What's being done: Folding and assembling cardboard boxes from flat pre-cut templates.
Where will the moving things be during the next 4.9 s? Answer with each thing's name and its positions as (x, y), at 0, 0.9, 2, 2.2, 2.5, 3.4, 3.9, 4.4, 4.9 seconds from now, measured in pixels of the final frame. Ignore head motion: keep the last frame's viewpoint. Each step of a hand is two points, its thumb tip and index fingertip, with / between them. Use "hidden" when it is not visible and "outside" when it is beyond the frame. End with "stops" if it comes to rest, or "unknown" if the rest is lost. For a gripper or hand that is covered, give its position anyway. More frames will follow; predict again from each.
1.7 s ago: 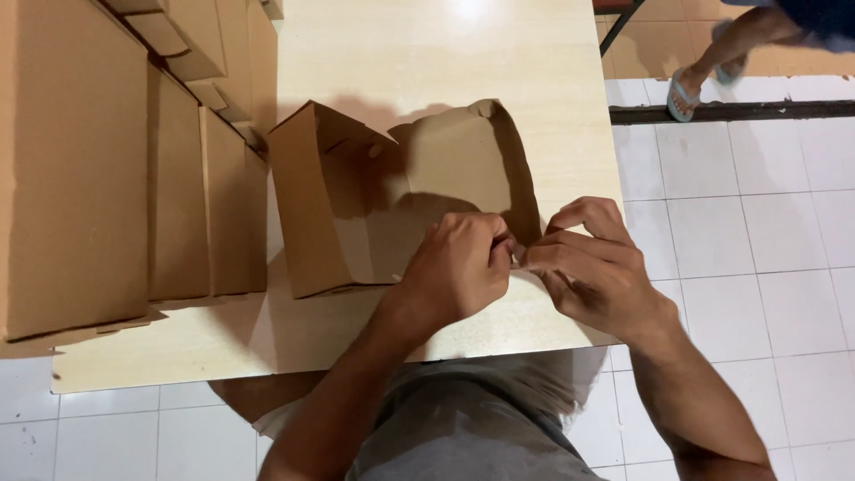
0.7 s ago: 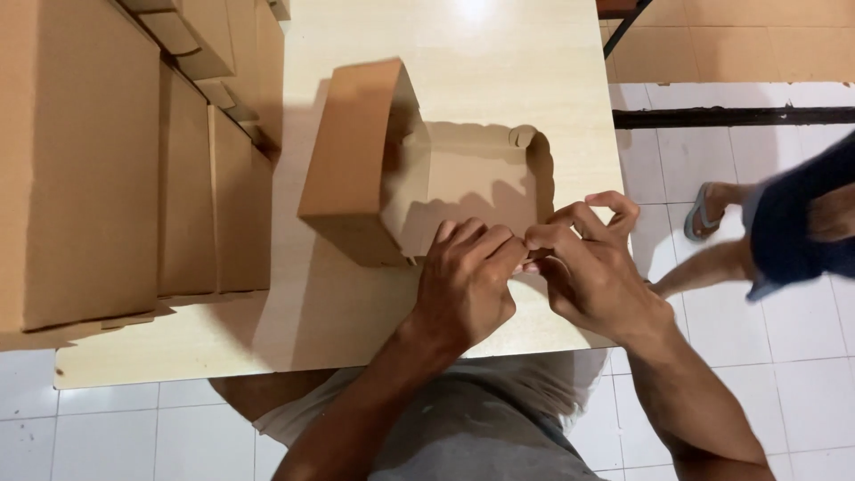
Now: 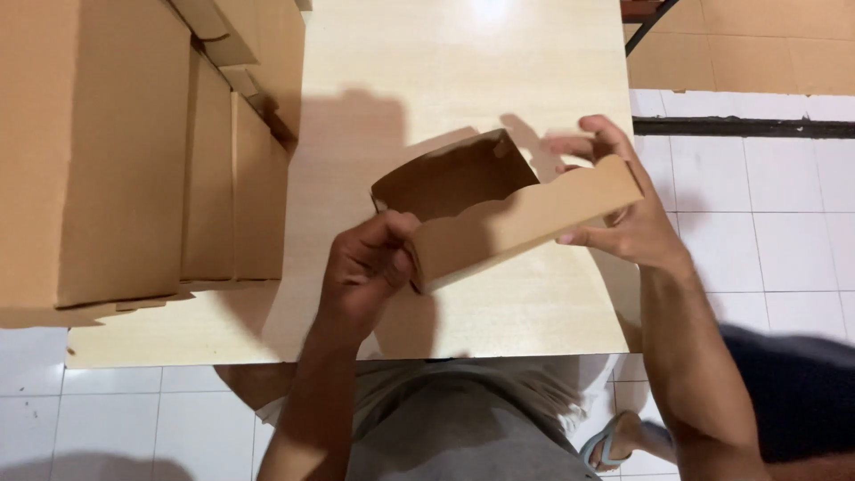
small brown cardboard box: (497, 207) (481, 216) (501, 199) (500, 164) (492, 160) (478, 165) (487, 186) (499, 193) (497, 219)
left hand: (407, 254)/(423, 255) (372, 263)/(394, 280) (406, 210)/(401, 240) (428, 215)/(397, 217) (424, 210)/(398, 212) (419, 192)/(389, 135) (429, 200)/(417, 160) (438, 194)/(432, 163) (501, 160)/(499, 137)
right hand: (559, 240)/(581, 124) (546, 222)/(555, 227) (576, 205)/(560, 206) (545, 206)/(567, 175) (549, 193)/(571, 177) (544, 177)/(546, 142) (525, 160)/(526, 142) (513, 142)/(518, 124) (505, 151)/(500, 131)

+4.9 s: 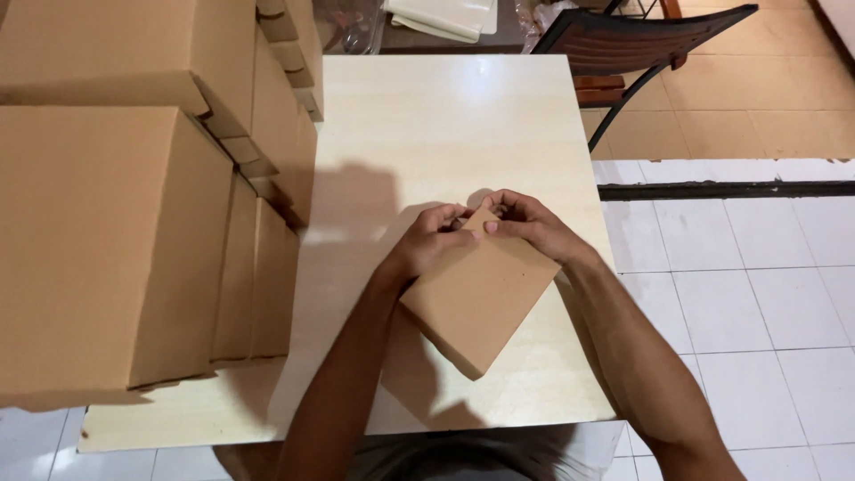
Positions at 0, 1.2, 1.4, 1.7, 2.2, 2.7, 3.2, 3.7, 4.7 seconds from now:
small brown cardboard box: (481, 291) (467, 222) (459, 210) (465, 202) (458, 149) (458, 137) (455, 137) (456, 135) (466, 137)
left hand: (480, 240)/(479, 219) (413, 203)/(404, 182) (408, 200)/(392, 182) (428, 207)/(407, 176) (424, 161)/(398, 126) (420, 156)/(395, 118) (422, 156)/(396, 118) (421, 154)/(397, 115) (442, 168)/(402, 121)
right hand: (482, 232)/(478, 215) (497, 235)/(492, 174) (491, 232)/(510, 163) (523, 163)/(539, 168) (497, 134)/(506, 118) (498, 142)/(513, 106) (494, 140)/(511, 107) (494, 141)/(511, 108) (508, 141)/(523, 114)

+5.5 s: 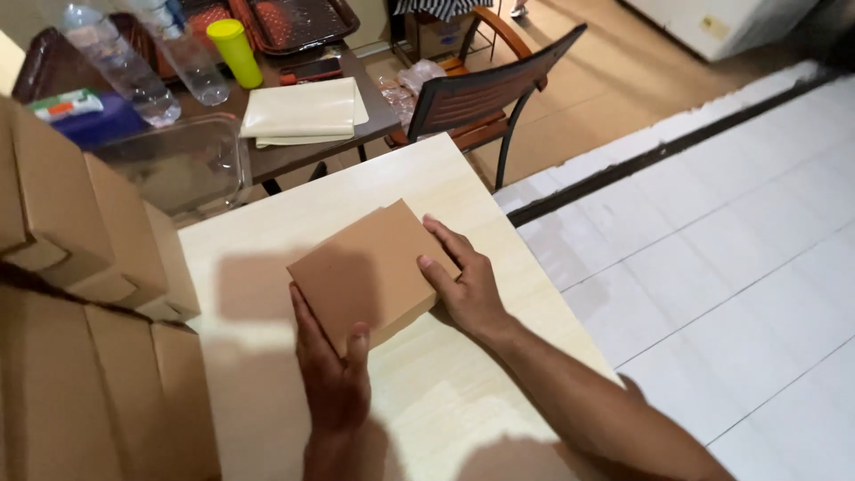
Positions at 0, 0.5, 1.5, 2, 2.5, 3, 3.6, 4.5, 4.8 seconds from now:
small brown cardboard box: (371, 274) (368, 275) (379, 297) (377, 292) (375, 288) (371, 287) (356, 269) stops
left hand: (354, 328)/(293, 292) (364, 327)/(283, 292) (329, 336)/(294, 302) (334, 332)/(290, 295) (324, 324)/(303, 303) (328, 321)/(309, 308) (337, 326)/(297, 300) (339, 318)/(318, 323) (337, 316)/(314, 325)
right hand: (420, 260)/(426, 222) (419, 253)/(419, 224) (436, 258)/(440, 241) (440, 253)/(433, 228) (436, 249)/(436, 255) (434, 252)/(442, 275) (422, 268)/(429, 256) (419, 266)/(438, 275) (419, 261)/(438, 268)

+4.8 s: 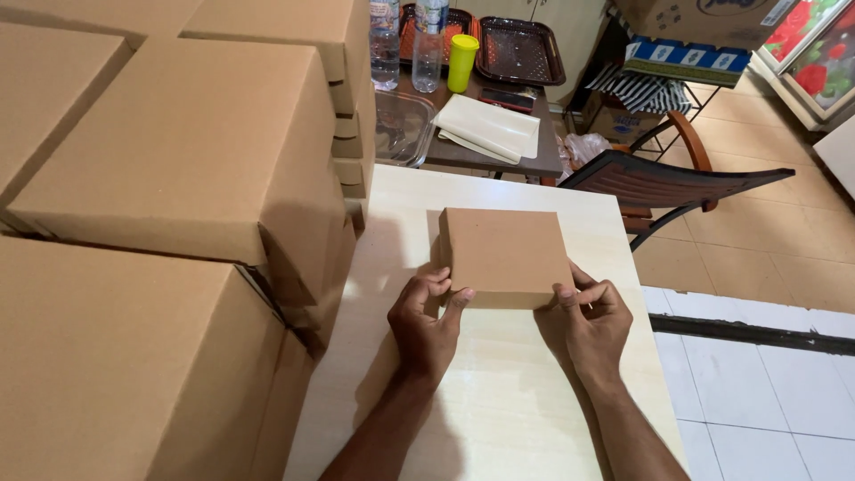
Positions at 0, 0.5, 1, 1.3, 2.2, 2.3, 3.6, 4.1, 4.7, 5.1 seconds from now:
small brown cardboard box: (505, 257) (501, 259) (509, 272) (516, 277) (515, 272) (515, 271) (515, 283) stops
left hand: (471, 289)/(449, 285) (450, 283)/(447, 261) (457, 287)/(433, 258) (473, 292)/(467, 284) (469, 291)/(443, 263) (465, 287)/(455, 262) (466, 289)/(452, 253) (471, 290)/(455, 255) stops
right hand: (559, 285)/(570, 301) (563, 284)/(570, 273) (585, 282)/(579, 266) (596, 283)/(587, 266) (589, 283)/(582, 266) (586, 284)/(580, 271) (582, 283)/(572, 287) (588, 283)/(582, 271) stops

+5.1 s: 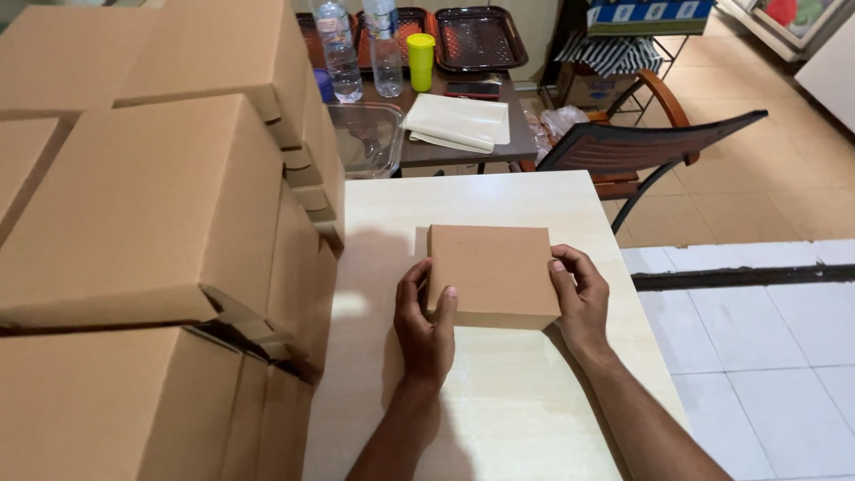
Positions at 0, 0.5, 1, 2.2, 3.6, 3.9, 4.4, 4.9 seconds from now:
small brown cardboard box: (492, 274) (490, 274) (489, 276) (488, 276) (502, 293) (499, 308) (526, 297) (507, 302)
left hand: (450, 292)/(428, 263) (448, 292)/(427, 264) (449, 292)/(427, 264) (449, 291)/(424, 268) (462, 311)/(415, 261) (475, 339)/(421, 266) (510, 350)/(426, 272) (499, 356)/(444, 280)
right hand: (559, 261)/(554, 246) (554, 263)/(550, 251) (557, 262)/(550, 248) (556, 262)/(553, 245) (556, 301)/(585, 237) (534, 356)/(560, 270) (517, 351)/(543, 303) (504, 374)/(526, 316)

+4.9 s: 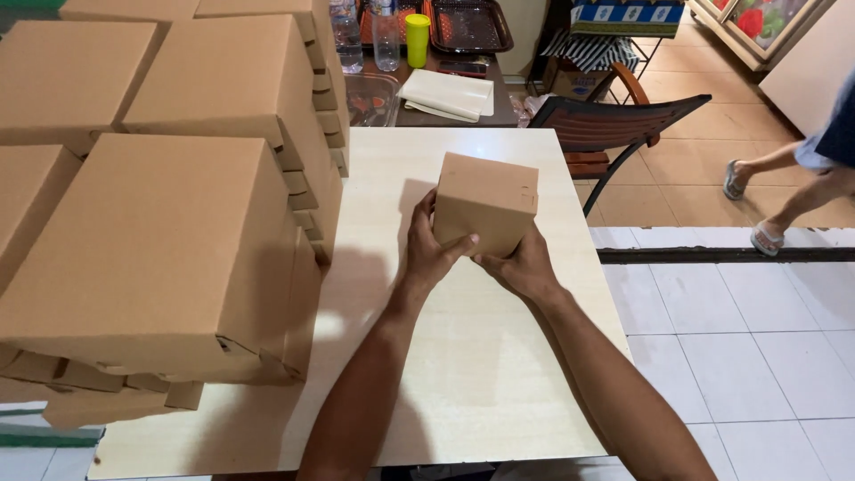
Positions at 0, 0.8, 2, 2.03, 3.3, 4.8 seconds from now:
small brown cardboard box: (485, 203) (486, 200) (465, 183) (464, 182) (489, 182) (491, 193)
left hand: (478, 242)/(438, 189) (475, 241)/(433, 202) (473, 224)/(435, 207) (474, 223)/(437, 206) (475, 226)/(458, 202) (455, 220)/(436, 193)
right hand: (481, 259)/(500, 215) (496, 245)/(511, 210) (510, 229)/(523, 191) (511, 228)/(523, 190) (504, 237)/(507, 206) (555, 209)/(532, 195)

